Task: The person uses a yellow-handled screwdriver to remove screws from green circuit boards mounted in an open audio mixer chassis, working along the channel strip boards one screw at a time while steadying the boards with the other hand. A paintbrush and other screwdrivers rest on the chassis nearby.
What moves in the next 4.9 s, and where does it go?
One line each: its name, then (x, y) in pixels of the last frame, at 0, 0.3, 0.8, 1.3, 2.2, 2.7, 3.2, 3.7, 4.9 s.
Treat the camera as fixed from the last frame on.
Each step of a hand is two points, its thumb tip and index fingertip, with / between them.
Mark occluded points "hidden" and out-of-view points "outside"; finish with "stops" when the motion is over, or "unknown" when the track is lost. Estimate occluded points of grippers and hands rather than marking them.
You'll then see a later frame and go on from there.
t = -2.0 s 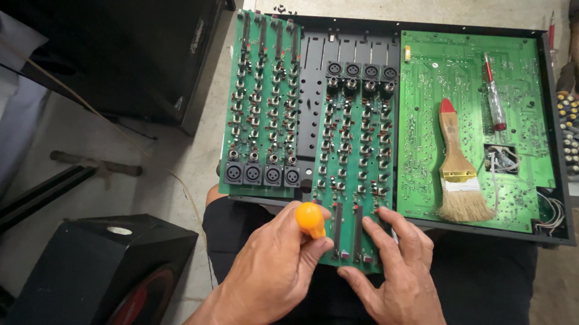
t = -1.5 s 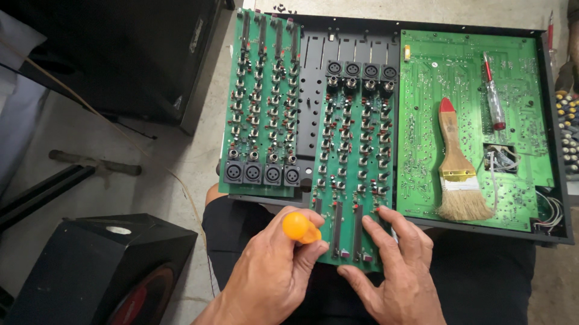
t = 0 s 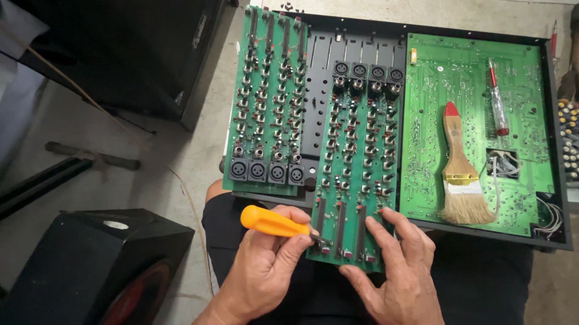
yellow-handled screwdriver: (286, 227) (292, 227) (303, 230) (275, 224) (286, 203) (301, 203) (317, 186) (322, 176) (292, 205)
left hand: (306, 238)/(308, 224) (315, 242)/(310, 227) (323, 245)/(317, 223) (298, 231)/(294, 210) (304, 213)/(296, 195) (312, 214)/(313, 190) (326, 203)/(327, 178) (325, 197)/(329, 175) (307, 208)/(303, 186)

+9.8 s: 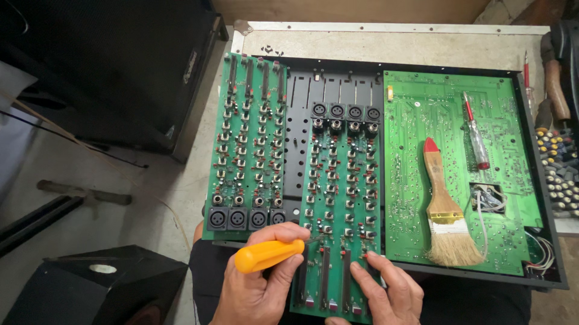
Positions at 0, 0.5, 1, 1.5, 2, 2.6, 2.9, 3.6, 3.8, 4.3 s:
yellow-handled screwdriver: (276, 253) (279, 248) (270, 248) (271, 243) (267, 243) (272, 224) (264, 241) (269, 250) stops
left hand: (295, 255)/(290, 235) (299, 250)/(294, 232) (291, 252)/(287, 231) (292, 250)/(290, 228) (288, 250)/(285, 227) (293, 236)/(292, 220) (285, 250)/(283, 226) (288, 255)/(285, 234) (290, 254)/(286, 233) (295, 255)/(288, 234)

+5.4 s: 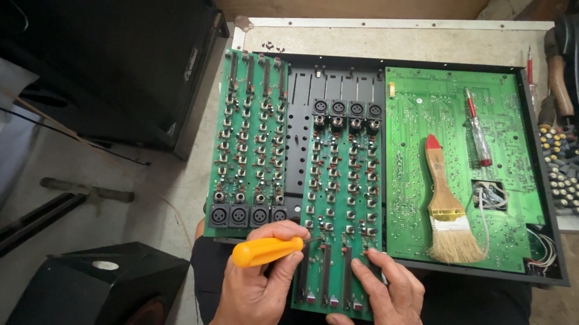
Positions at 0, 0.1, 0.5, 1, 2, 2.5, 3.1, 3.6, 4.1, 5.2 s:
yellow-handled screwdriver: (275, 249) (271, 248) (272, 249) (279, 244) (251, 241) (254, 236) (259, 237) (256, 245) stops
left hand: (295, 253)/(292, 233) (293, 254)/(288, 231) (292, 256)/(290, 234) (296, 252)/(296, 233) (273, 248)/(263, 220) (273, 243)/(266, 220) (277, 242)/(270, 222) (274, 248)/(269, 228) (278, 248)/(270, 232) (281, 249)/(271, 230)
right hand: (328, 311)/(359, 264) (328, 312)/(359, 264) (328, 312)/(358, 264) (329, 311)/(359, 264) (336, 301)/(364, 262) (335, 303)/(363, 262) (333, 305)/(362, 262) stops

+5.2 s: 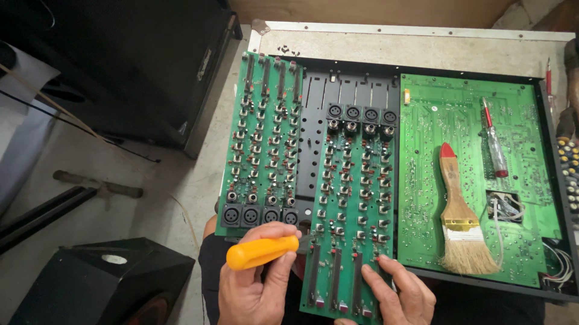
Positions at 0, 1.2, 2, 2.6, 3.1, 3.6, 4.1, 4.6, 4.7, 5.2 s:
yellow-handled screwdriver: (270, 249) (283, 250) (275, 247) (280, 236) (279, 241) (284, 229) (287, 231) (267, 234) (263, 236) (265, 246)
left hand: (291, 251)/(283, 232) (304, 251)/(292, 232) (294, 250)/(286, 231) (298, 244)/(293, 226) (299, 247)/(291, 226) (301, 240)/(296, 219) (303, 242)/(298, 220) (289, 242)/(281, 217) (284, 243)/(277, 220) (283, 250)/(280, 235)

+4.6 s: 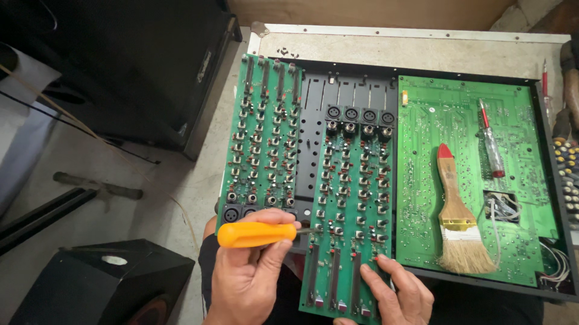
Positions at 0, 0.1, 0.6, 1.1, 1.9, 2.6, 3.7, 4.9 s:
yellow-handled screwdriver: (266, 234) (262, 236) (264, 245) (268, 246) (262, 247) (278, 243) (255, 237) (260, 251)
left hand: (288, 242)/(280, 217) (283, 242)/(276, 220) (283, 250)/(279, 235) (288, 250)/(280, 232) (281, 250)/(277, 230) (294, 249)/(290, 231) (273, 246)/(269, 221) (280, 253)/(270, 232)
right hand: (336, 313)/(368, 270) (338, 310)/(369, 270) (340, 307)/(370, 267) (336, 314)/(369, 271) (336, 312)/(368, 270) (336, 311)/(369, 270) (367, 288)/(366, 269) (365, 287)/(365, 269)

